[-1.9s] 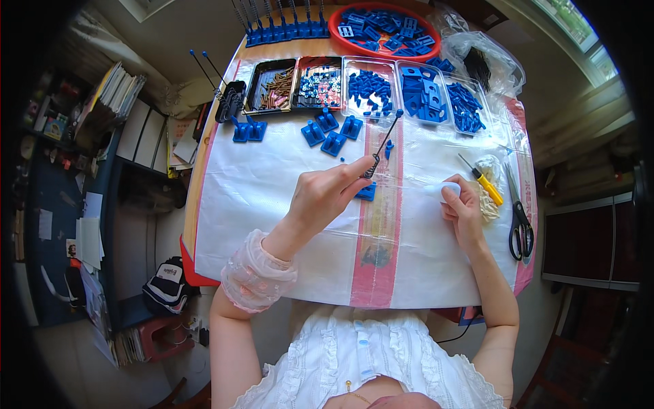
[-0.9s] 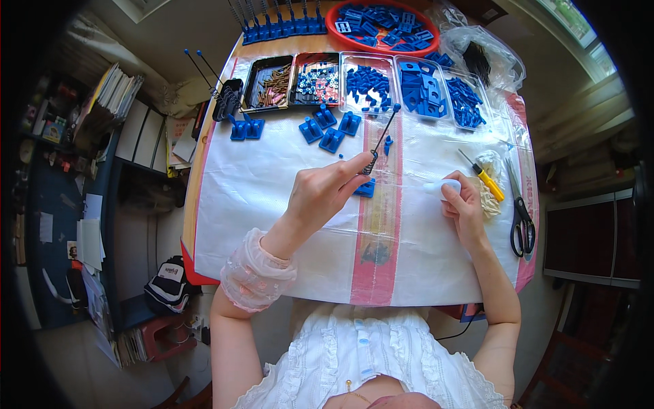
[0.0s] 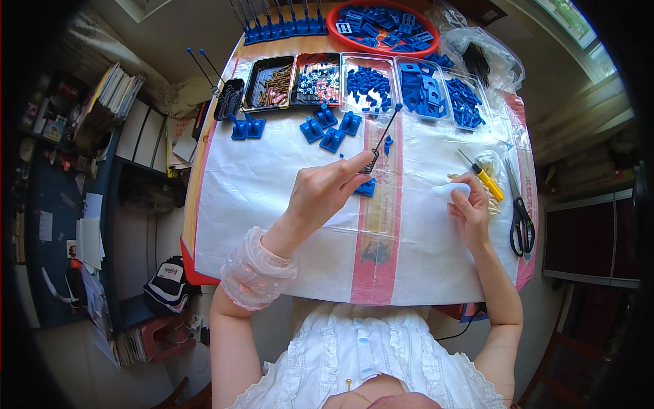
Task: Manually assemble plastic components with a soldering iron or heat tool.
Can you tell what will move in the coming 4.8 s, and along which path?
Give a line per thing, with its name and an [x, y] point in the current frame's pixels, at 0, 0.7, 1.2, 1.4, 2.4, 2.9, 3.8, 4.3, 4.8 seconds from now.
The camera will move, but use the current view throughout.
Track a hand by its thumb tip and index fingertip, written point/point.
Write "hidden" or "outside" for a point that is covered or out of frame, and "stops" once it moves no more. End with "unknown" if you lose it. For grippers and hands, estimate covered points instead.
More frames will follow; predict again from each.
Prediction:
small white glue bottle: [451, 190] [430, 240] [426, 232] [424, 231] [426, 231] [425, 230] [447, 214] [462, 168] [439, 158]
right hand: [453, 190]/[453, 188] [422, 244]/[432, 236] [418, 235]/[428, 231] [417, 234]/[428, 230] [418, 235]/[428, 231] [418, 233]/[428, 230] [443, 219]/[449, 213] [470, 160]/[460, 159] [441, 145]/[434, 148]

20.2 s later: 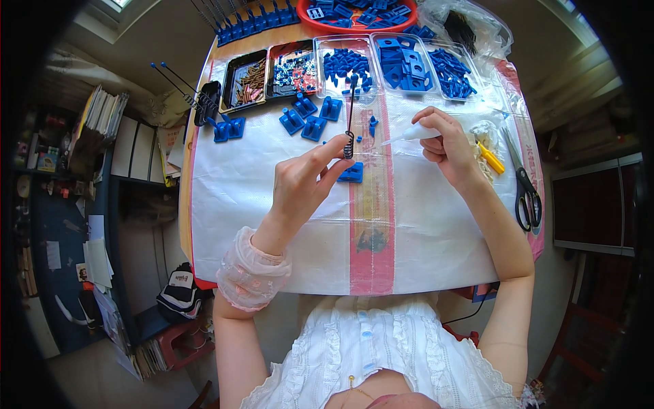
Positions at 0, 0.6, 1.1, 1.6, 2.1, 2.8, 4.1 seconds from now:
small white glue bottle: [420, 132] [421, 131] [477, 101] [505, 92] [460, 112] [483, 131] [483, 131]
right hand: [424, 120]/[417, 122] [425, 120]/[418, 122] [480, 91]/[473, 92] [518, 99]/[500, 80] [452, 115]/[450, 99] [425, 130]/[436, 122] [361, 165]/[352, 138]

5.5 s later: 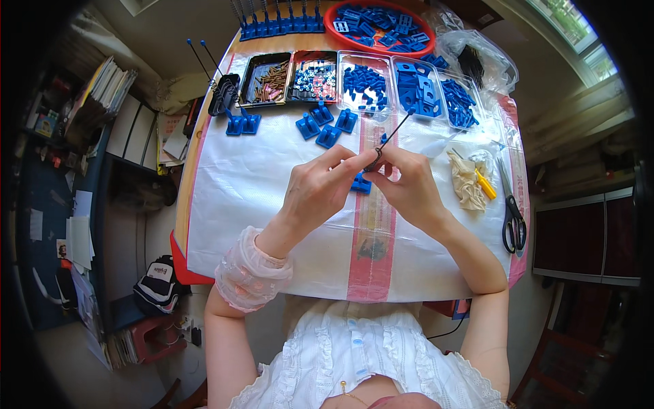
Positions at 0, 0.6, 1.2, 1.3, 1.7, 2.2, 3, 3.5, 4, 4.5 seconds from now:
black spring rod with blue tip: [386, 142] [389, 140] [391, 145] [394, 143] [401, 146] [412, 153] [418, 153] [420, 154] stops
left hand: [356, 168]/[373, 152] [355, 169]/[371, 149] [360, 195]/[361, 173] [362, 193]/[360, 174] [364, 192]/[361, 174] [364, 193]/[364, 175] [366, 193]/[363, 178] stops

